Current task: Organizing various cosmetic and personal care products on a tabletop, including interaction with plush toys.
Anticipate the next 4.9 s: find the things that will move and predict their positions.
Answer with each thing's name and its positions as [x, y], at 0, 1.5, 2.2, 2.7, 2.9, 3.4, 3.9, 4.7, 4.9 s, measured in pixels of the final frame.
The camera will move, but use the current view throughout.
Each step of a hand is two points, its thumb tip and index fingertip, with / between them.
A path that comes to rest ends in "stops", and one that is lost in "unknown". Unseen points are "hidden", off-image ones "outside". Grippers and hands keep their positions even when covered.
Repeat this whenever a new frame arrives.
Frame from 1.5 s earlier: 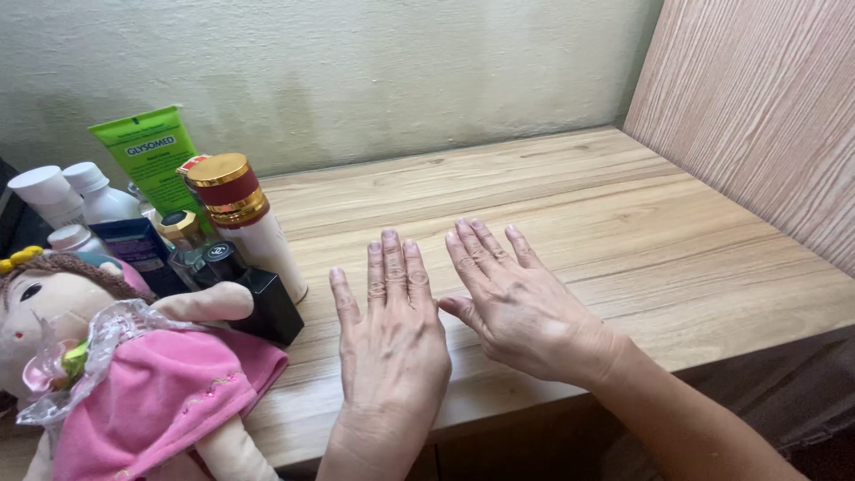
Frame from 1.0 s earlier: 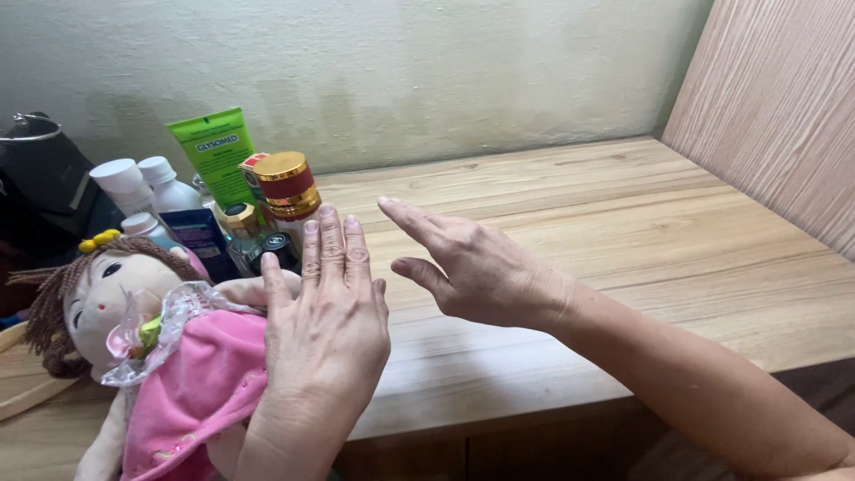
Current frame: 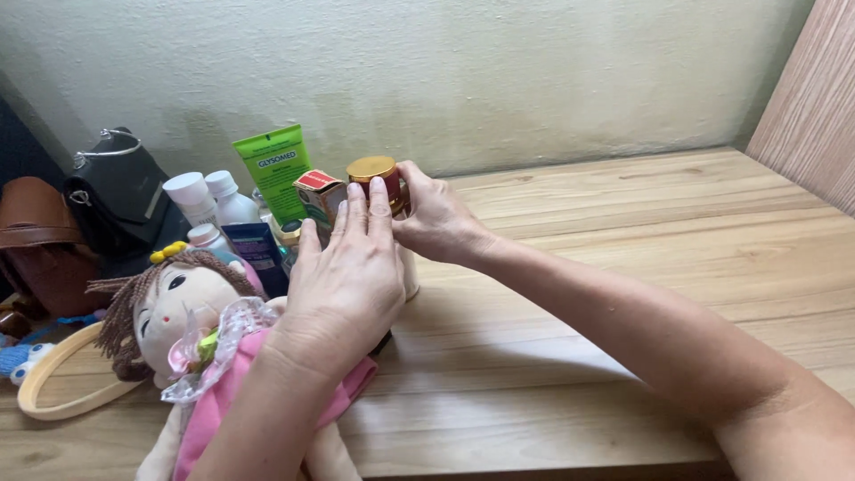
white spray can with red and gold cap: [385, 214] [549, 130] stops
red and green carton box: [321, 203] [321, 203] [321, 203] [321, 203] [321, 203] [321, 203] [331, 233] [487, 154] [503, 146]
left hand: [388, 251]/[368, 180] [548, 192]/[538, 164] [531, 190]/[516, 162] [542, 198]/[521, 169] [540, 207]/[525, 170] [504, 204]/[508, 150] [474, 246]/[468, 189] [493, 196]/[445, 173] [494, 189]/[447, 167]
right hand: [369, 214]/[384, 180] [546, 161]/[552, 134] [531, 176]/[559, 150] [530, 171]/[554, 161] [542, 183]/[568, 178] [397, 218]/[404, 198] [311, 248]/[332, 205] [484, 155]/[485, 127] [504, 145]/[506, 111]

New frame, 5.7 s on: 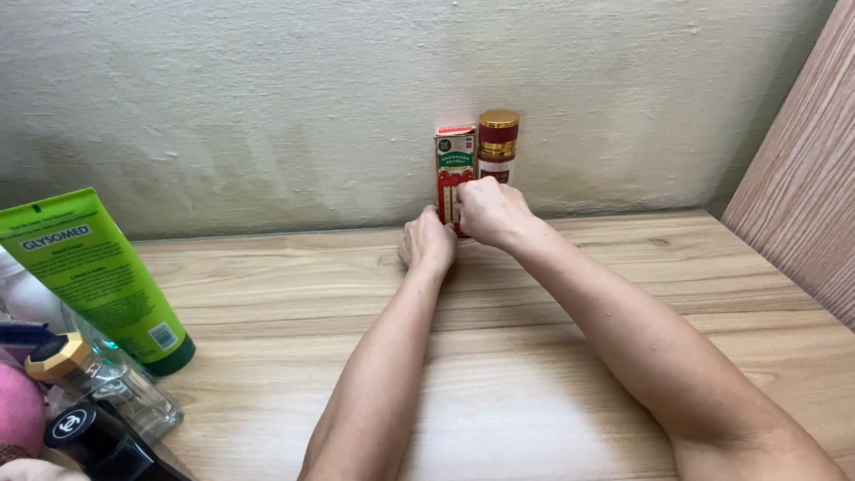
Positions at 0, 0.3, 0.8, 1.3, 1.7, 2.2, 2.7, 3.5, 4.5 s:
black Chanel perfume bottle: [114, 452] [114, 452] [114, 452] [212, 390] [272, 352] [331, 314] [495, 253] [548, 204] [531, 206]
left hand: [449, 225]/[437, 215] [439, 241]/[413, 212] [383, 315]/[371, 289] [85, 343]/[45, 343] [151, 344]/[130, 343] [273, 318]/[251, 314] [472, 308]/[451, 267] [547, 268]/[531, 234] [138, 463]/[154, 460]
right hand: [458, 210]/[468, 208] [455, 208]/[459, 209] [356, 248]/[361, 236] outside/[132, 478] outside/[104, 466] [342, 342]/[334, 283] [513, 270]/[490, 221] [563, 214]/[580, 171] [176, 429]/[175, 404]

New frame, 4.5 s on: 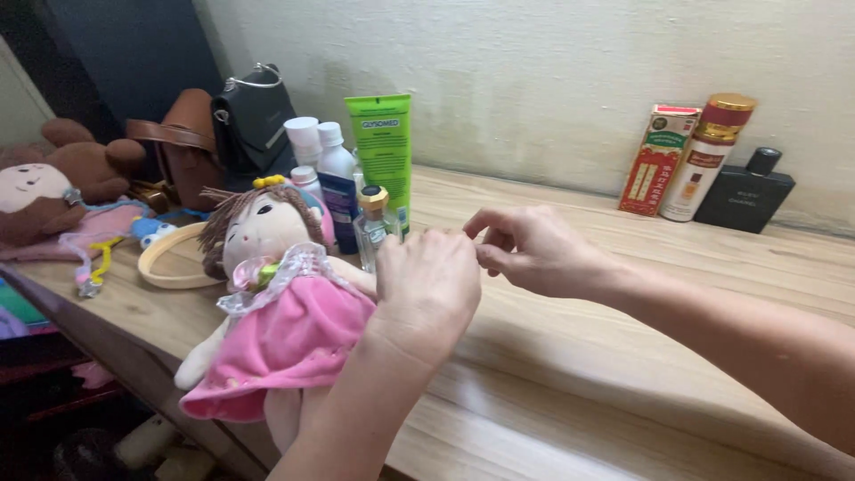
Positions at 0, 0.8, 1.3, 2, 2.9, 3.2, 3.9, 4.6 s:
plush doll in pink dress: [281, 294] [323, 297] [400, 272] outside outside outside outside outside
left hand: [457, 261]/[455, 269] [296, 252]/[256, 235] [414, 305]/[325, 201] outside outside outside outside outside
right hand: [478, 251]/[469, 241] [300, 328]/[347, 237] [434, 354]/[446, 188] outside outside outside outside outside

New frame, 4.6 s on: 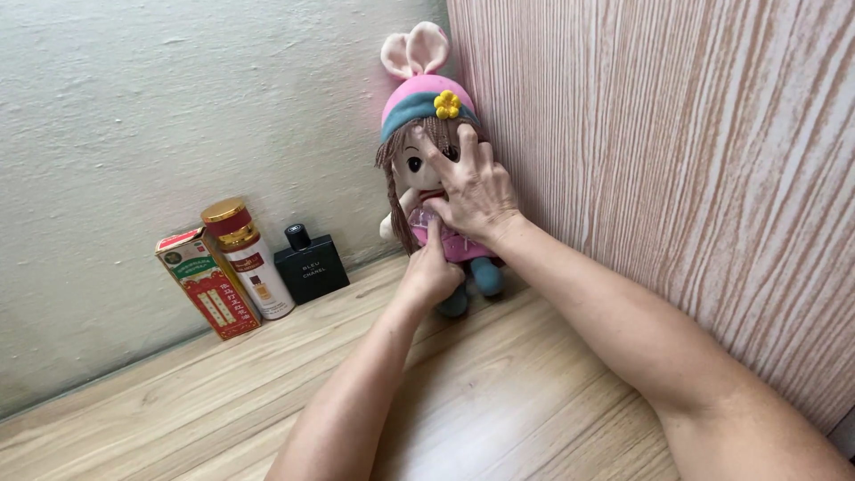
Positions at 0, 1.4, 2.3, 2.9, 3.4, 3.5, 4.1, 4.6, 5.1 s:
plush doll in pink dress: [438, 198] [466, 186] stops
clear glass perfume bottle with gold cap: outside outside outside outside [159, 422] [226, 372] [379, 245] [385, 225] [377, 239]
left hand: [463, 268]/[434, 212] [419, 322]/[396, 299] unknown
right hand: [430, 207]/[418, 131] [364, 219]/[357, 207] outside outside [142, 471]/[140, 399] [218, 407]/[212, 341] [373, 268]/[376, 221] [378, 243]/[386, 205] [365, 231]/[374, 200]

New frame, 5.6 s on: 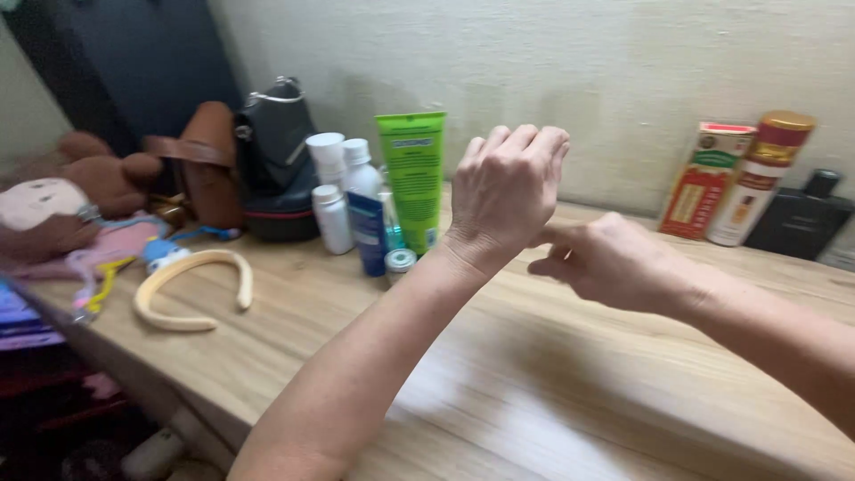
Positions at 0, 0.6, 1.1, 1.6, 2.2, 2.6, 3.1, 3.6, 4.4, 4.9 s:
cream headband with blue character: [184, 278] [184, 278] [204, 295] [168, 241] outside outside outside outside outside outside
left hand: [564, 147]/[558, 144] [340, 173]/[330, 172] [161, 308]/[130, 310] [61, 279]/[56, 272] [800, 98]/[777, 21] outside outside outside outside outside
right hand: [528, 269]/[525, 244] [177, 301]/[213, 289] [209, 293]/[235, 274] [194, 248]/[204, 228] outside outside outside outside outside outside

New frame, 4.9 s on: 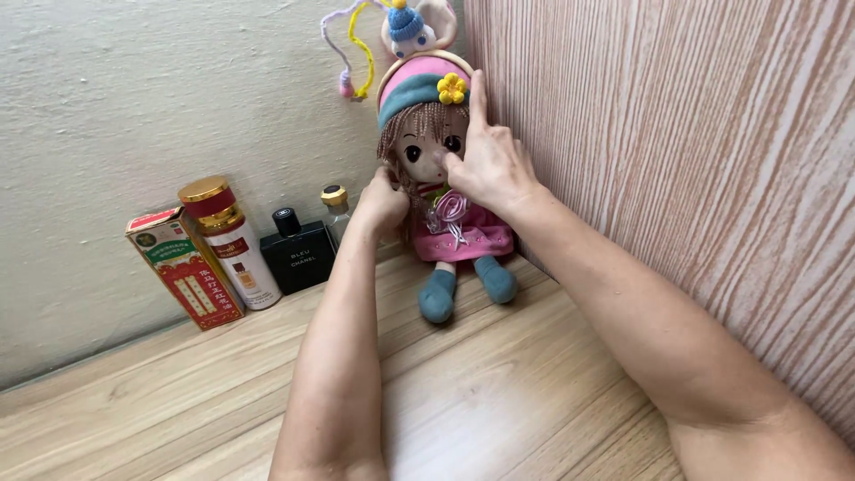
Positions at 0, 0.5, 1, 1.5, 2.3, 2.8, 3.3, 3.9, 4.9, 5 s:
cream headband with blue character: [417, 53] [429, 44] [420, 58] [424, 52] [445, 42] [431, 56] [431, 56] [431, 56] hidden hidden
left hand: [401, 189]/[388, 166] [401, 175]/[379, 122] [379, 173]/[378, 159] [405, 147]/[384, 146] [408, 158]/[396, 161] [398, 264]/[409, 275] [424, 290]/[423, 280] [264, 401]/[240, 396] unknown
right hand: [443, 155]/[499, 67] [435, 163]/[503, 81] [426, 169]/[493, 65] [432, 152]/[493, 61] [464, 128]/[505, 57] [424, 296]/[427, 293] [449, 295]/[466, 289] [173, 386]/[187, 348] unknown

